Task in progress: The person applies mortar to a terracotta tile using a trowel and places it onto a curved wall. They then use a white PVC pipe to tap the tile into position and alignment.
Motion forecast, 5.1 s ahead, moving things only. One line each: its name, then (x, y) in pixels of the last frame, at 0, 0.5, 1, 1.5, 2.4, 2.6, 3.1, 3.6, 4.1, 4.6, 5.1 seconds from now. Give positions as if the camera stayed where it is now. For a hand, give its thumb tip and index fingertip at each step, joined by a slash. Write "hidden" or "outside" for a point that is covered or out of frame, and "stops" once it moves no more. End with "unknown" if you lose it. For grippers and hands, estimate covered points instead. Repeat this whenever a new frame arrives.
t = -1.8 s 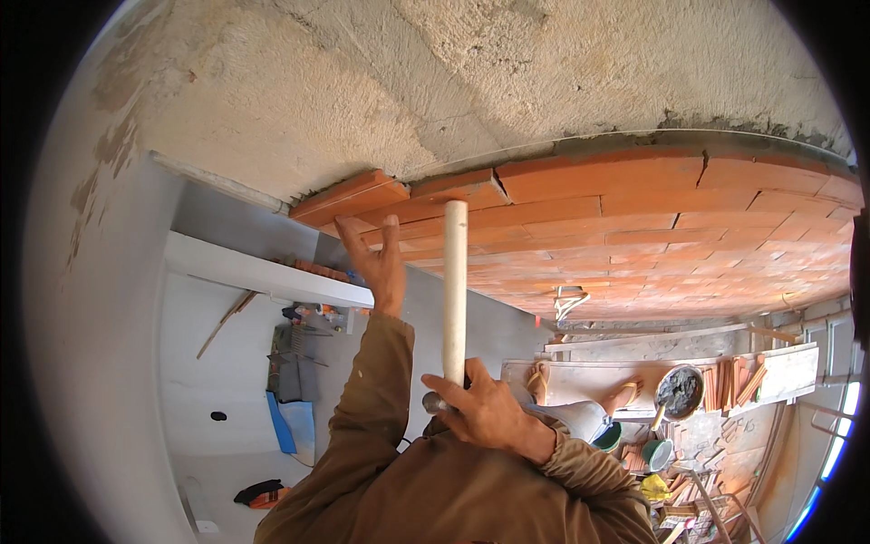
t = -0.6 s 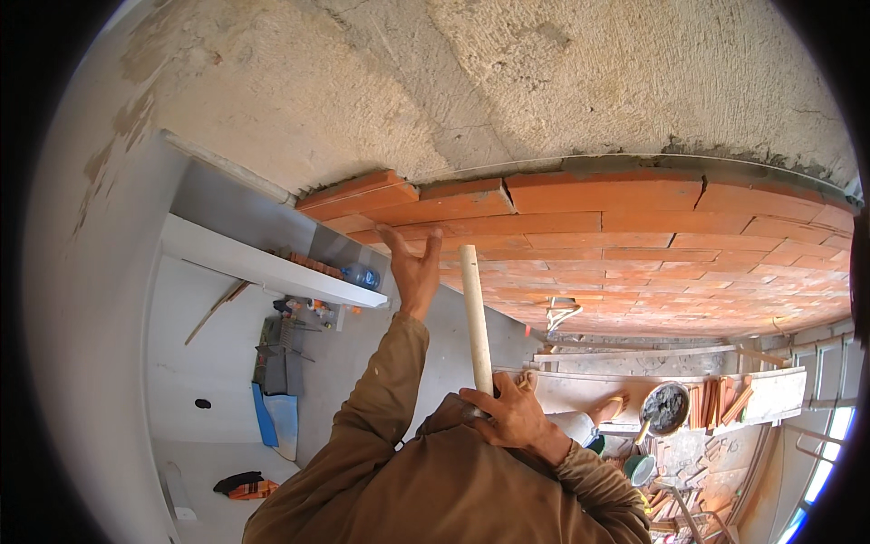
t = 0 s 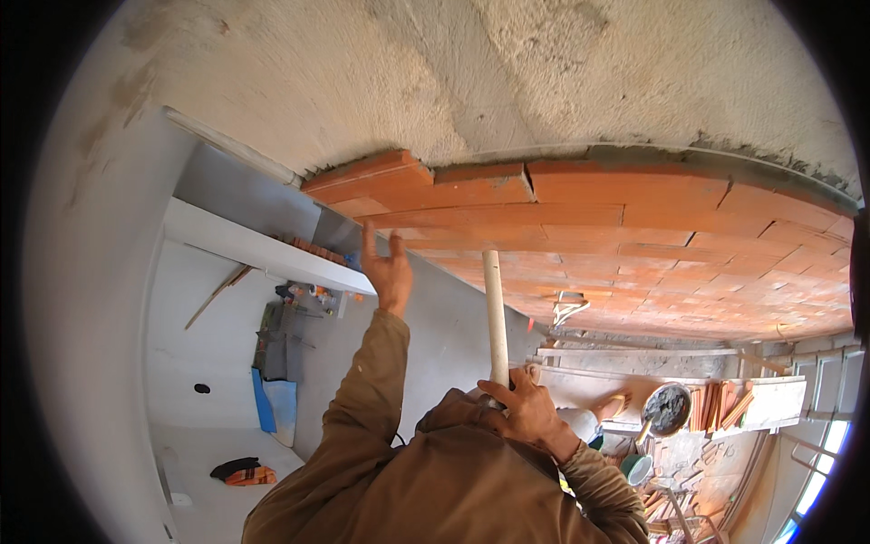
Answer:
hammer with white pipe handle: (496, 330) (523, 352) (555, 356) (573, 356) (665, 422) (697, 422) (703, 413) (683, 396) (689, 393) stops
left hand: (395, 233)/(367, 220) (337, 204)/(316, 198) (346, 195)/(314, 190) (411, 259)/(386, 246) (496, 369)/(492, 354) (537, 379)/(532, 364) (638, 438)/(640, 423) (646, 456)/(651, 444) (652, 453)/(657, 443) (645, 454)/(648, 443) (673, 381)/(669, 370)
right hand: (487, 414)/(483, 387) (526, 405)/(524, 389) (563, 402)/(564, 388) (564, 399)/(566, 387) (627, 436)/(628, 440) (664, 438)/(655, 444) (678, 438)/(685, 433) (673, 416)/(672, 415) (709, 405)/(723, 399) (714, 404)/(718, 402) (724, 409)/(729, 401)

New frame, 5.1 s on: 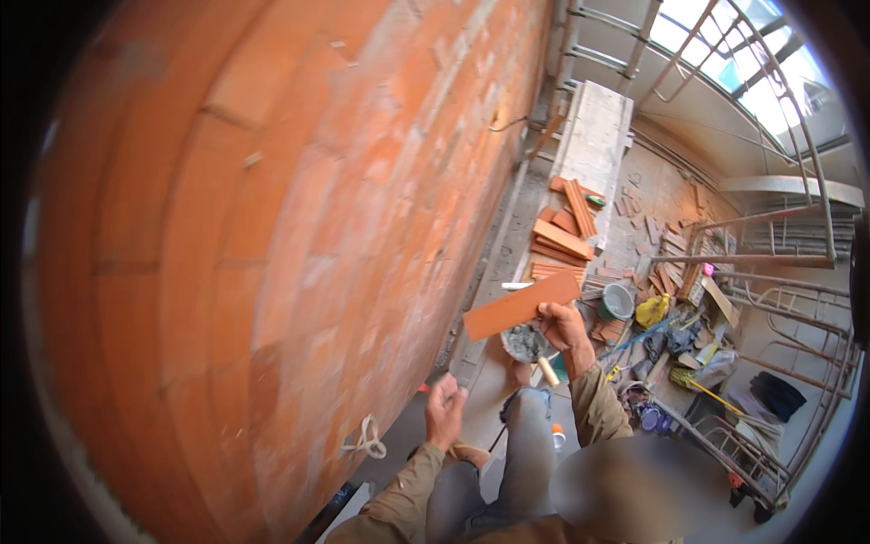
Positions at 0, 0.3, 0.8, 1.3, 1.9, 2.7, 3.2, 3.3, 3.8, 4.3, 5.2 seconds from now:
long terracotta tile: (522, 305) (396, 427) outside hidden outside outside outside outside outside outside hidden
left hand: (461, 391)/(454, 376) (346, 455)/(353, 436) outside unknown
right hand: (542, 306)/(540, 282) (433, 422)/(418, 381) (326, 537)/(303, 514) unknown

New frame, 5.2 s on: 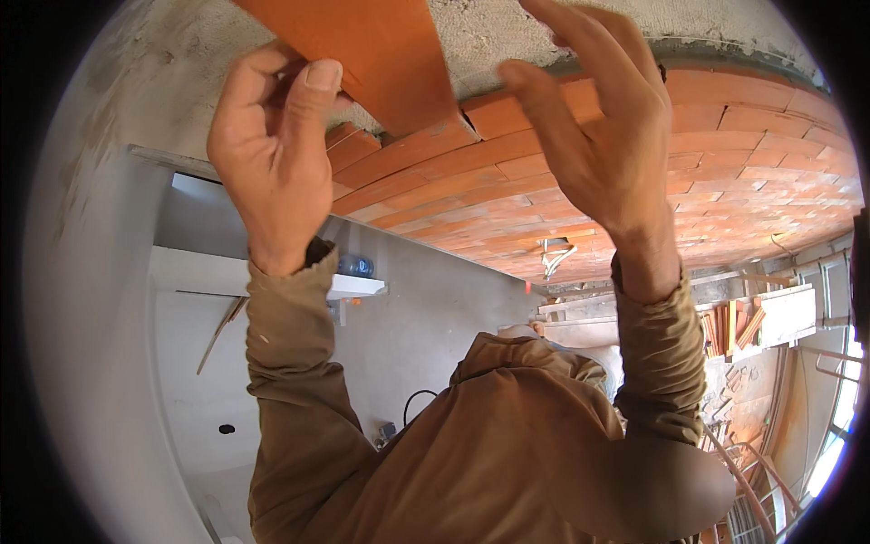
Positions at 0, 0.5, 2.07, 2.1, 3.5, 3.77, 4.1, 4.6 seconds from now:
long terracotta tile: (364, 41) (351, 36) (421, 105) (421, 106) (651, 336) (690, 363) (717, 348) (705, 330)
left hand: (322, 62)/(321, 47) (254, 139)/(252, 113) (344, 141)/(343, 118) (345, 140)/(344, 118) (586, 283)/(592, 271) (625, 354)/(623, 344) (643, 400)/(648, 390) (663, 396)/(668, 387)
right hand: (518, 57)/(514, 13) outside (468, 71)/(461, 66) (466, 71)/(461, 66) (653, 361)/(658, 359) (687, 383)/(690, 384) (715, 363)/(716, 364) (709, 340)/(711, 338)

